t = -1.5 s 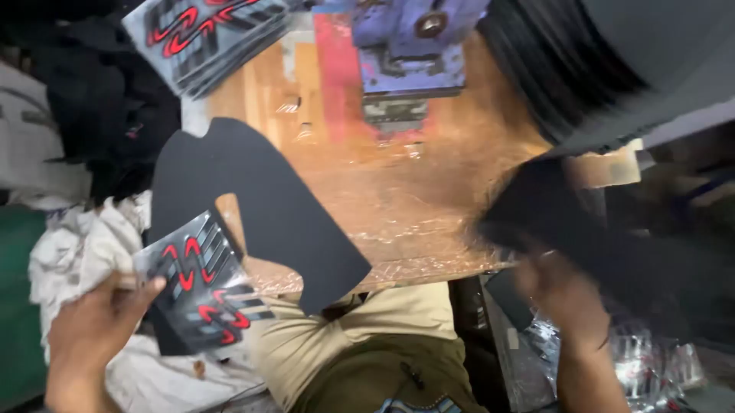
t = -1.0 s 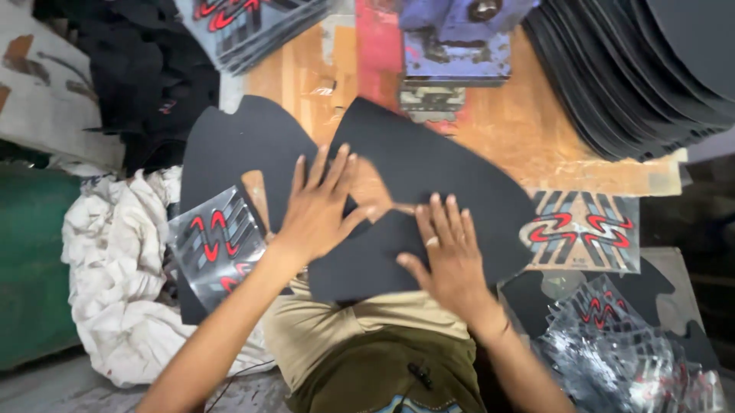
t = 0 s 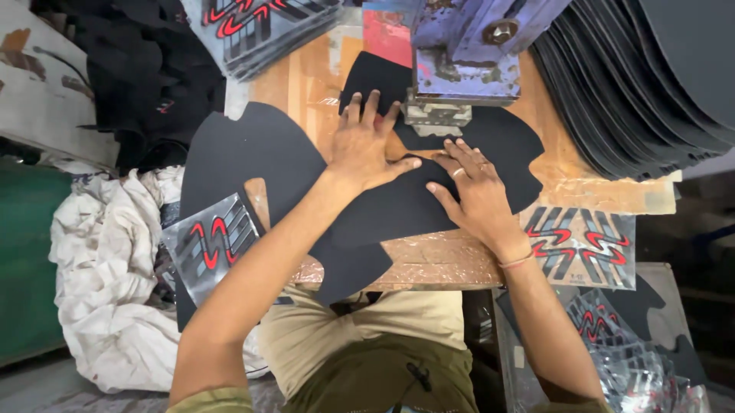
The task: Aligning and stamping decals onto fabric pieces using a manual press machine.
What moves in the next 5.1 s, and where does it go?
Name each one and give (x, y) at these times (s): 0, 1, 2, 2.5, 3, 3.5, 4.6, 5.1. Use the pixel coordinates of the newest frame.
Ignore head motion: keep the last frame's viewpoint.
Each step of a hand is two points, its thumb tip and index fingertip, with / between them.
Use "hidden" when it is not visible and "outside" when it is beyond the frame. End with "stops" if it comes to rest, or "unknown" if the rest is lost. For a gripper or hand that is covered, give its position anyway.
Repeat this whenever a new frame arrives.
black fabric shoe upper: (247, 166) (247, 166) (247, 166) (247, 166) (247, 166) (247, 166) (336, 210) (306, 190)
black fabric shoe upper: (431, 172) (446, 186) stops
clear sheet with red and grey decals: (216, 250) (216, 250) (216, 250) (216, 250) (216, 250) (216, 250) (270, 249) (360, 304)
clear sheet with red and grey decals: (578, 247) (408, 154) (389, 104) (394, 104) (393, 100) (394, 110) stops
left hand: (417, 166)/(394, 102) (392, 176)/(388, 139) (394, 173)/(387, 135) (395, 170)/(390, 132) (396, 170)/(389, 130) (395, 237)/(390, 193) (260, 202)/(258, 200) (353, 286)/(348, 264)
right hand: (431, 186)/(438, 154) (459, 146)/(458, 132) (449, 96)/(455, 85) (451, 95)/(470, 75) (449, 96)/(469, 74) (492, 135)/(487, 136) (300, 179)/(289, 147) (391, 300)/(386, 282)

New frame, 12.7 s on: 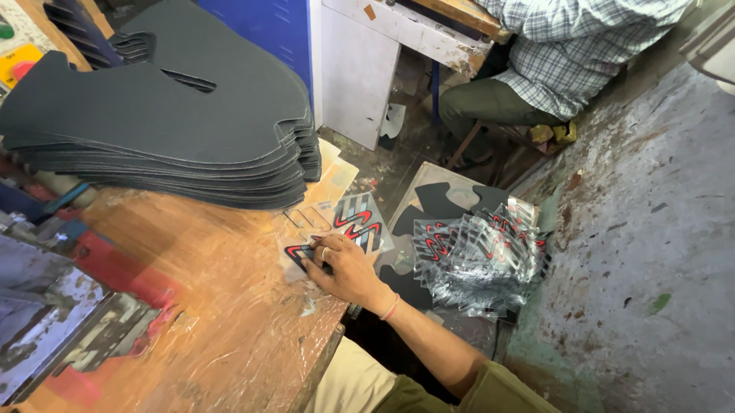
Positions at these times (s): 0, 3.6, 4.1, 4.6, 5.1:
black fabric shoe upper: (172, 98) (151, 90) (146, 85) (136, 139) (265, 366)
clear sheet with red and grey decals: (335, 235) (315, 237) stops
right hand: (304, 264)/(322, 267) (184, 146)/(157, 118) (188, 131)/(153, 116) (220, 77)/(220, 72) (309, 388)/(289, 388)

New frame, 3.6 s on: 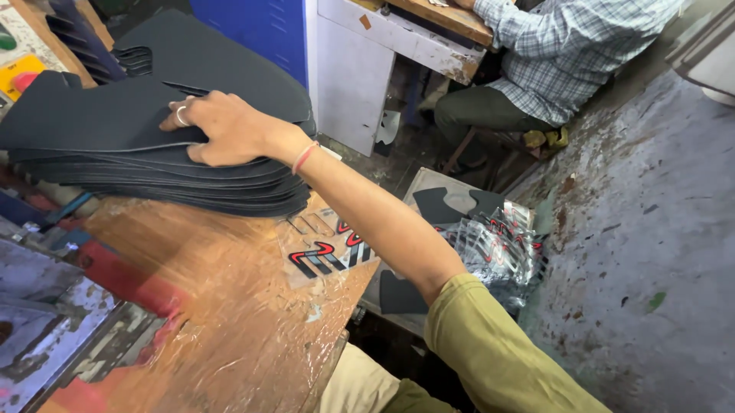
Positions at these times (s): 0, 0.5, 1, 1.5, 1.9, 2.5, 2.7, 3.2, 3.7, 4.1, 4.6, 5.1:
black fabric shoe upper: (161, 98) (156, 93) (140, 149) (246, 385) (224, 348) (216, 360) (197, 389) (171, 385) (163, 358) (159, 372) stops
clear sheet with red and grey decals: (331, 243) (331, 243) (331, 243) (331, 243) (331, 243) (331, 243) (331, 243) (331, 243) (331, 243) (331, 243) (254, 241) (130, 302)
right hand: (192, 150)/(166, 124) (196, 136)/(162, 123) (231, 84)/(231, 80) (315, 383)/(295, 383) (309, 349)/(288, 342) (309, 358)/(281, 356) (317, 393)/(289, 387) (221, 379)/(186, 337) (194, 351)/(173, 324) (338, 246)/(354, 197) (317, 217)/(315, 205) (177, 249)/(164, 231)

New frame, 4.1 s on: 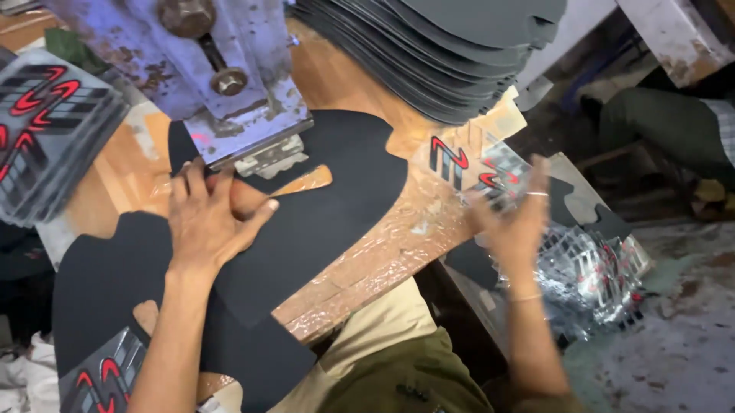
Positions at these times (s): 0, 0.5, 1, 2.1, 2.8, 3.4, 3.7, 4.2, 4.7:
black fabric shoe upper: (138, 281) (138, 281) (138, 281) (138, 281) (138, 281) (251, 261) (226, 271) (225, 302) hidden
clear sheet with red and grey decals: (473, 170) (411, 147) (275, 132) (263, 134) (276, 141) stops
clear sheet with red and grey decals: (109, 384) (109, 384) (109, 384) (109, 384) (109, 384) (166, 339) outside (380, 252) (451, 204)
left hand: (272, 202)/(227, 158) (267, 200)/(241, 164) (262, 203)/(239, 175) (262, 202)/(238, 171) (232, 219)/(198, 184) (182, 293)/(149, 274) outside (228, 300)/(148, 256) (41, 386)/(17, 349)
right hand: (460, 200)/(505, 165) (468, 161)/(470, 149) (324, 110)/(320, 87) (320, 105)/(316, 86) (338, 116)/(341, 98) (250, 259)/(236, 237) (201, 252)/(183, 224) (385, 224)/(385, 212) (434, 204)/(444, 211)

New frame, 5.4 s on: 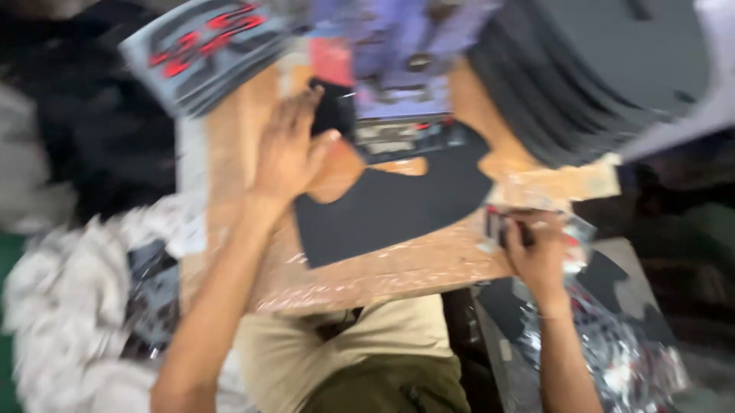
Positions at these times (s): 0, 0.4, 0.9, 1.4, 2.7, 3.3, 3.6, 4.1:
black fabric shoe upper: (396, 195) (395, 186) (272, 192) (245, 201) (231, 201) stops
black fabric shoe upper: hidden (610, 27) (575, 27) (395, 231) (388, 189) (394, 184) (391, 194) (391, 194)
clear sheet with red and grey decals: (411, 135) (411, 135) (209, 217) (196, 242) (178, 249) stops
clear sheet with red and grey decals: (534, 235) (534, 231) (534, 231) (534, 231) (534, 231) (606, 245) (461, 176) (391, 133)
left hand: (333, 135)/(315, 96) (338, 96)/(341, 80) (187, 249)/(160, 263) (203, 245)/(153, 207) (343, 159)/(318, 127) (368, 183)/(345, 121) (363, 181)/(354, 149) (357, 184)/(350, 159)
right hand: (512, 222)/(516, 220) (616, 106)/(657, 76) (626, 37)/(640, 46) (449, 314)/(433, 284) (379, 199)/(388, 166) (622, 265)/(632, 266) (499, 183)/(504, 168) (429, 120)/(435, 106)

